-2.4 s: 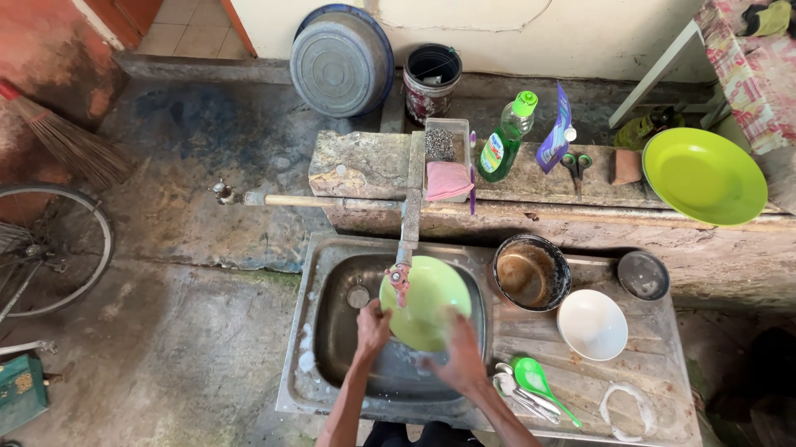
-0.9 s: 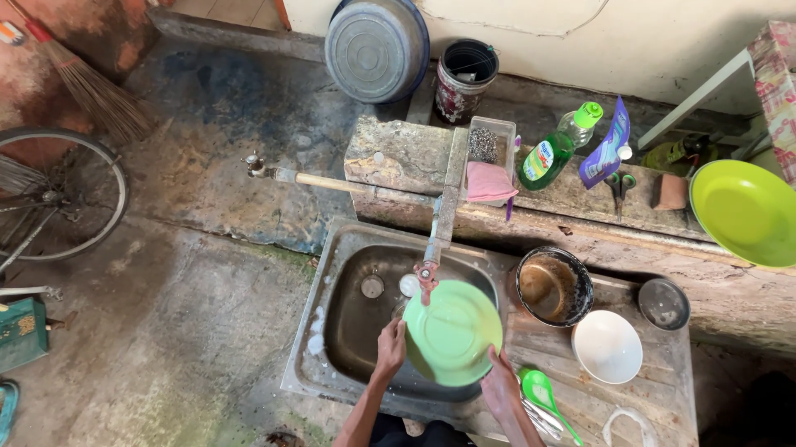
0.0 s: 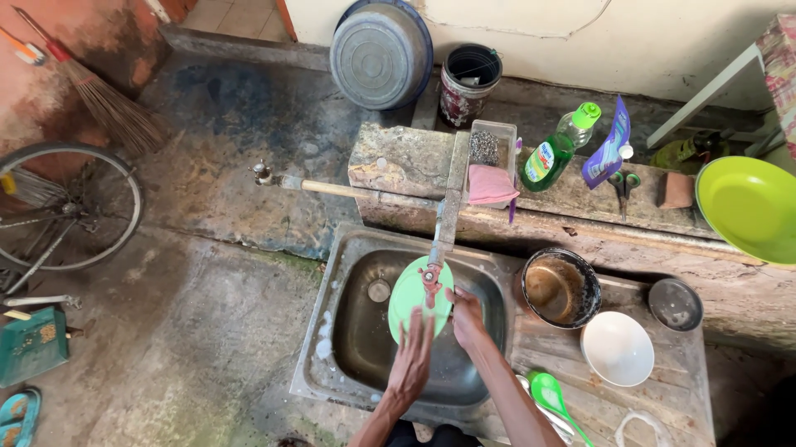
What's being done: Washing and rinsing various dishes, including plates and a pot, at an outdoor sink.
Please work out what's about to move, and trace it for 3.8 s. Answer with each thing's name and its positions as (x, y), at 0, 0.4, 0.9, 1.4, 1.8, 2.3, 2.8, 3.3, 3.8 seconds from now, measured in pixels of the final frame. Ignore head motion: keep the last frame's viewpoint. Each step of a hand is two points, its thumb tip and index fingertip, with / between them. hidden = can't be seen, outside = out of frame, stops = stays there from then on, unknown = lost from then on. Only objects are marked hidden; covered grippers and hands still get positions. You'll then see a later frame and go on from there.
pale green plate: (419, 302) (413, 308) (425, 339) (442, 300) (414, 331) (434, 305) (422, 335) (434, 317) (414, 338)
left hand: (421, 350)/(425, 312) (406, 340)/(400, 312) (407, 360)/(409, 360) (402, 306)/(396, 296) (379, 325)/(369, 322) (406, 302)/(397, 301) (397, 334)/(384, 340) (403, 306)/(405, 318) (392, 341)/(388, 350)
right hand: (447, 290)/(438, 284) (441, 288)/(434, 289) (461, 336)/(461, 330) (471, 315)/(473, 307) (453, 336)/(452, 330) (467, 318)/(467, 312) (455, 334)/(470, 311) (415, 326)/(421, 295) (447, 337)/(457, 321)

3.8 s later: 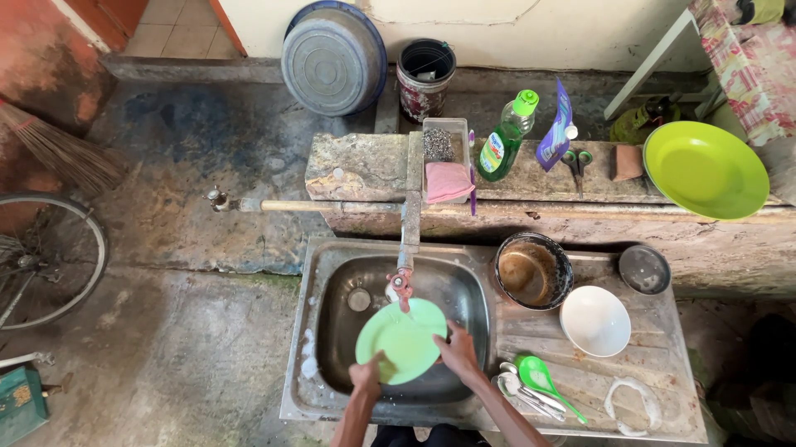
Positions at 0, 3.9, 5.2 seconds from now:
pale green plate: (402, 340) (708, 165) (708, 165)
copper-colored pot with dark interior: (532, 271) (520, 269) (396, 281)
right hand: (432, 336)/(440, 317) (536, 291)/(543, 294) (406, 319)/(392, 303)

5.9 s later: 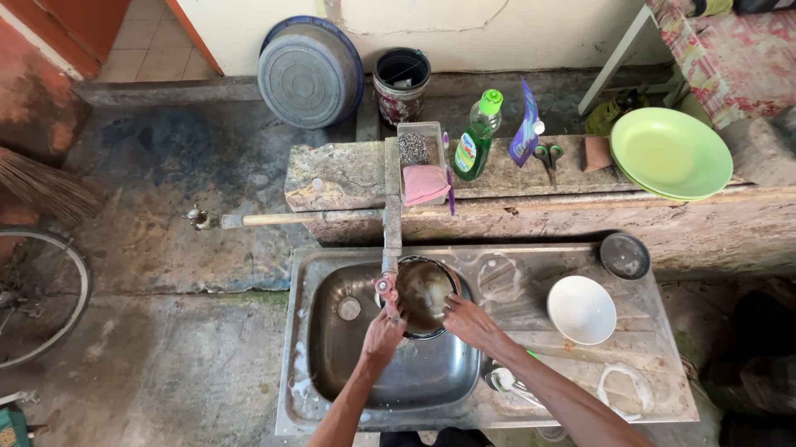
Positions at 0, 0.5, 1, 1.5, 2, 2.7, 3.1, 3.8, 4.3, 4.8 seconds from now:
copper-colored pot with dark interior: (422, 297) (409, 291) (418, 295) (416, 297) (413, 298) (414, 302) (416, 300) (407, 341) (410, 334) (394, 323)
left hand: (407, 333)/(412, 317) (420, 330)/(423, 324) (408, 336)/(407, 334) (412, 332)/(415, 326) (418, 338)/(420, 334) (438, 343)/(435, 341) (420, 348)/(412, 340) (385, 324)/(405, 329) (384, 307)/(398, 326) (358, 313)/(379, 315)
right hand: (458, 321)/(459, 320) (441, 323)/(443, 324) (452, 313)/(457, 312) (449, 320)/(452, 317) (458, 309)/(454, 315) (456, 315)/(456, 317) (456, 304)/(454, 304) (417, 314)/(409, 303) (394, 299)/(395, 294) (407, 326)/(413, 311)

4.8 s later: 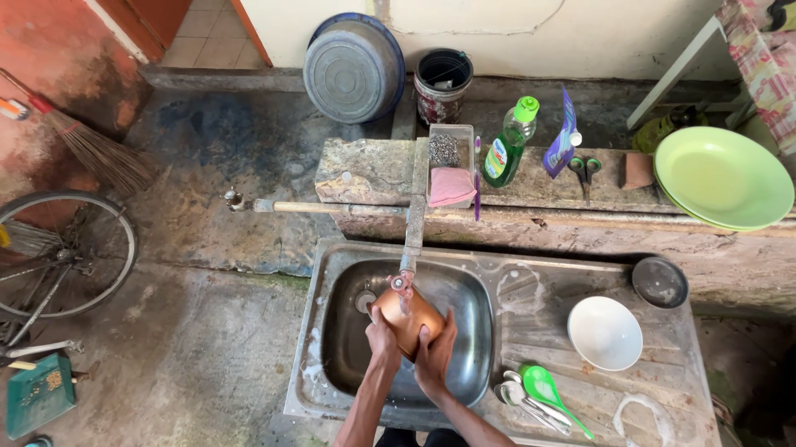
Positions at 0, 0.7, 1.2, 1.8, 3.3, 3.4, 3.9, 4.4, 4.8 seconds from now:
copper-colored pot with dark interior: (409, 319) (406, 350) (404, 343) (387, 331) (415, 311) (423, 312) (419, 307) (422, 308) (408, 333)
left hand: (375, 305)/(396, 309) (387, 324)/(384, 353) (383, 320)/(385, 350) (348, 327)/(366, 317) (425, 346)/(434, 319) (413, 345)/(430, 321) (414, 341)/(417, 334) (400, 333)/(405, 316) (412, 376)/(408, 363)
right hand: (422, 324)/(429, 310) (395, 315)/(401, 313) (400, 305)/(403, 301) (397, 357)/(433, 315) (448, 304)/(451, 294) (454, 301)/(454, 285) (451, 302)/(450, 286) (458, 299)/(460, 287) (432, 360)/(428, 336)

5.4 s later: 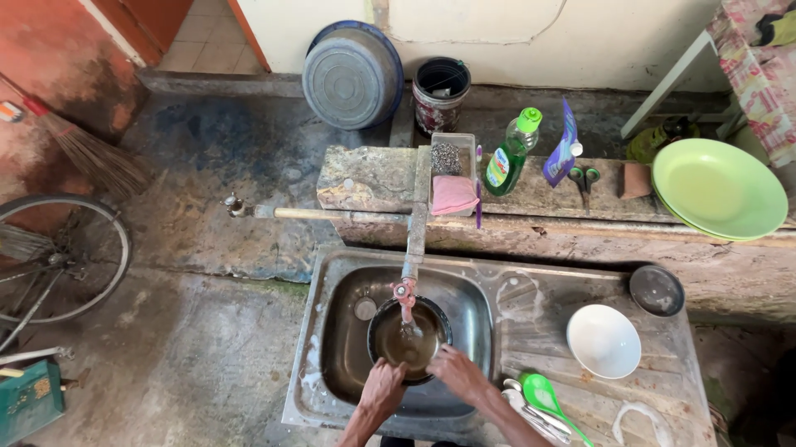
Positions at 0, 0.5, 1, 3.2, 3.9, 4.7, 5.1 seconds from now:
copper-colored pot with dark interior: (409, 339) (402, 324) (394, 342) (743, 178) stops
white bowl: (603, 340) (603, 340) (603, 340) (603, 340) (595, 339) (408, 297) (395, 313)
left hand: (403, 383)/(403, 372) (391, 370)/(384, 364) (371, 376)/(366, 383) unknown
right hand: (443, 366)/(433, 367) (433, 347)/(417, 354) (417, 371)/(403, 372) (717, 221)/(736, 195) (600, 364)/(617, 359) (422, 334)/(433, 305) (398, 340)/(395, 329)

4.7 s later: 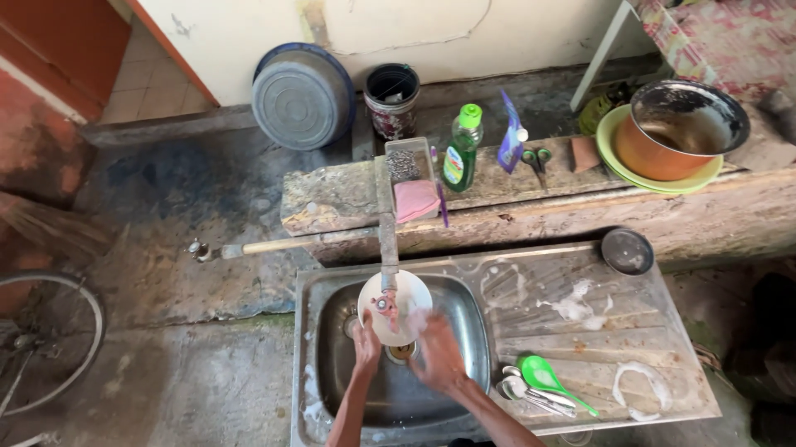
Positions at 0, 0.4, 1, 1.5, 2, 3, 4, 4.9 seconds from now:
white bowl: (396, 307) (385, 325) (415, 328) (411, 351) (406, 328) (411, 325) (395, 327) (406, 346)
left hand: (368, 310)/(381, 313) (364, 311)/(374, 318) (379, 332)/(400, 328) (393, 316)/(401, 311) (401, 329)/(377, 324) (388, 321)/(383, 326) (370, 328)/(379, 335) (394, 358)/(404, 357)
right hand: (413, 341)/(418, 311) (393, 351)/(388, 342) (438, 329)/(432, 325) (422, 351)/(415, 345) (418, 352)/(408, 348) (426, 341)/(422, 335) (403, 366)/(393, 332) (426, 338)/(436, 324)

